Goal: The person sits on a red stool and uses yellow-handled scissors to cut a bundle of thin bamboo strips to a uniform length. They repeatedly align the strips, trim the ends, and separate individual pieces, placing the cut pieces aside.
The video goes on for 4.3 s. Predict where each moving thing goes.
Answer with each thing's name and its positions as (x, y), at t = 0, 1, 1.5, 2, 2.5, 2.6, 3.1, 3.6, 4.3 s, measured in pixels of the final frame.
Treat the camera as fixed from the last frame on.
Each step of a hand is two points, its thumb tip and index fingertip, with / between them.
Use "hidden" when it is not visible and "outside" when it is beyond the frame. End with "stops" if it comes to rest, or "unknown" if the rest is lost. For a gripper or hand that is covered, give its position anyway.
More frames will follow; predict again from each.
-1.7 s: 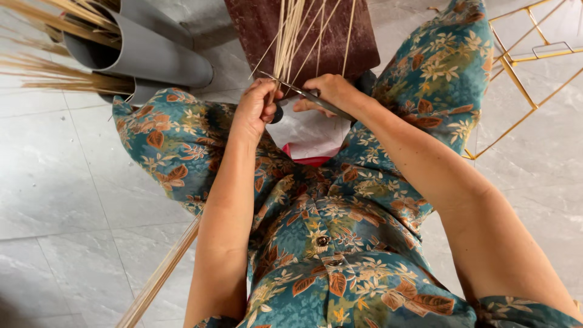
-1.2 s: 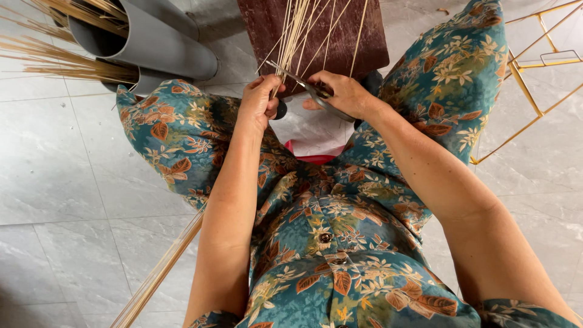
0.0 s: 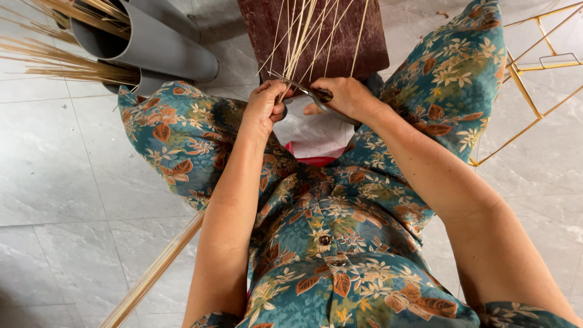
dark metal scissors: (314, 95) (315, 97) (316, 98) (313, 97) (317, 95) (322, 96) (368, 92) (382, 54) outside
long bundle of bamboo strips: (281, 91) (284, 91) (286, 90) (283, 90) (281, 81) (282, 84) (270, 92) (264, 107) (250, 109)
left hand: (286, 79)/(286, 78) (288, 80)/(287, 81) (290, 80)/(290, 78) (289, 79)/(286, 79) (292, 73)/(287, 70) (289, 68)/(288, 69) (277, 74)/(277, 71) (266, 95)/(266, 97) (247, 102)/(247, 100)
right hand: (306, 114)/(315, 92) (307, 118)/(316, 97) (304, 116)/(314, 94) (297, 114)/(308, 90) (307, 115)/(318, 89) (314, 115)/(325, 96) (354, 92)/(357, 81) (359, 46)/(384, 24) outside

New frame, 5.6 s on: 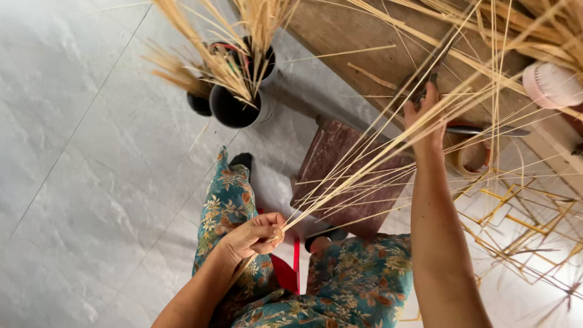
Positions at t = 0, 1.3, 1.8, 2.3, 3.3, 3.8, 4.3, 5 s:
dark metal scissors: (426, 73) (426, 100) stops
long bundle of bamboo strips: (278, 233) outside outside outside outside outside outside outside
left hand: (281, 227)/(279, 230) outside outside outside outside outside outside outside
right hand: (404, 96)/(433, 71) (262, 205)/(271, 195) (167, 146)/(182, 139) outside outside unknown

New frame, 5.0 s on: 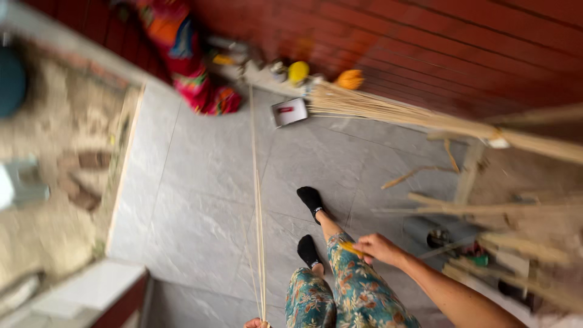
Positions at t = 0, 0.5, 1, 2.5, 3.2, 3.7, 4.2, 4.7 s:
yellow-handled scissors: (353, 249) outside outside outside outside outside outside outside
long bundle of bamboo strips: (263, 319) (261, 325) outside outside outside outside outside outside
left hand: (270, 301)/(268, 302) (268, 319)/(265, 317) outside outside outside outside outside outside
right hand: (347, 244)/(353, 255) outside outside outside outside outside outside outside

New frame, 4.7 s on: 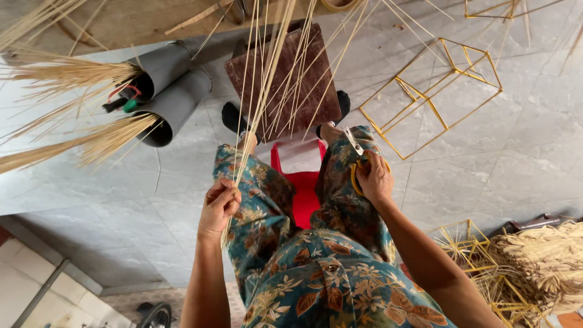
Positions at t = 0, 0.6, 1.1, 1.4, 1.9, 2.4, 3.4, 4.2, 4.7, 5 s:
yellow-handled scissors: (363, 164) (369, 127) (367, 131) (349, 141) (300, 165) (296, 160) (296, 150) (325, 148) (323, 126) (319, 116)
long bundle of bamboo strips: (234, 188) (222, 168) (229, 166) (244, 157) (262, 157) (267, 154) (267, 151) (255, 186) (253, 206) (252, 211)
left hand: (233, 188)/(232, 187) (222, 165)/(224, 165) (229, 163)/(232, 163) (244, 154)/(244, 155) (263, 152)/(262, 154) (269, 150)/(268, 151) (274, 141)/(274, 142) (263, 147)/(270, 145) (244, 160)/(251, 156) (239, 168)/(247, 162)
right hand: (354, 164)/(365, 146) (361, 135)/(373, 117) (361, 135)/(372, 121) (341, 143)/(352, 120) (291, 170)/(292, 150) (283, 167)/(285, 145) (281, 159)/(288, 139) (315, 139)/(315, 130) (314, 121)/(326, 109) (313, 115)/(329, 93)

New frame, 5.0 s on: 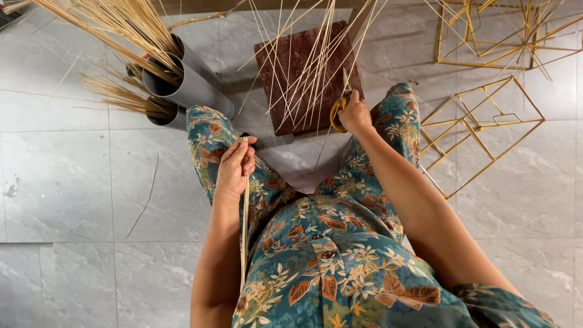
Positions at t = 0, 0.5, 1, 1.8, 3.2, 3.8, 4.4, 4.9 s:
long bundle of bamboo strips: (245, 214) (248, 213) (300, 148) (391, 129) (391, 117) (396, 128) (348, 110) (373, 99)
bunch of cut bamboo strips: (316, 59) (316, 59) (316, 59) (316, 59) (292, 79) (227, 86) (138, 71) (237, 22)
left hand: (243, 142)/(254, 139) (254, 126)/(267, 126) (303, 96)/(305, 78) (260, 78)/(245, 67) (289, 89)/(282, 86) (231, 78)/(235, 77) (92, 33)/(90, 31) outside
right hand: (337, 108)/(355, 84) (310, 115)/(312, 103) (309, 122)/(303, 142) (406, 93)/(390, 90) (397, 91)/(379, 85) (399, 96)/(387, 91) (325, 99)/(342, 101) (359, 80)/(355, 83)

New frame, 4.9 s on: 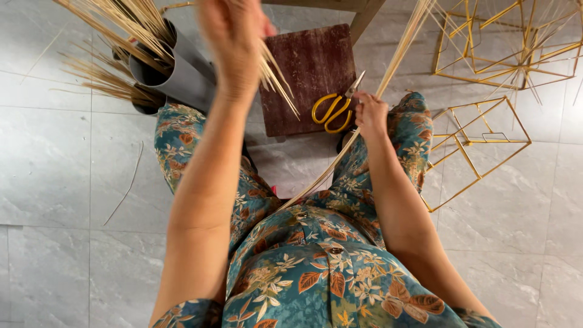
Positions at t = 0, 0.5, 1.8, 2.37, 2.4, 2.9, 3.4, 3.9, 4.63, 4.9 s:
long bundle of bamboo strips: (372, 109) (503, 98) outside (327, 9) (327, 10) (466, 76) (448, 126) stops
bunch of cut bamboo strips: (244, 23) (269, 30) (292, 37) (299, 32) (299, 33) (229, 58) (304, 79) (299, 86) (308, 85) (308, 85)
left hand: outside (281, 18)/(286, 13) (312, 48)/(322, 52) (312, 61)/(326, 51) (312, 61)/(326, 51) (241, 45)/(246, 38) (313, 83)/(299, 85) (286, 90)/(302, 76) (279, 68)/(272, 58) (226, 82)/(228, 79)
right hand: (360, 88)/(355, 91) (549, 57)/(512, 56) outside outside outside/(286, 0) (508, 40)/(489, 20) (467, 104)/(450, 100) (465, 103)/(451, 102) (465, 103)/(453, 102) (472, 104)/(457, 105)

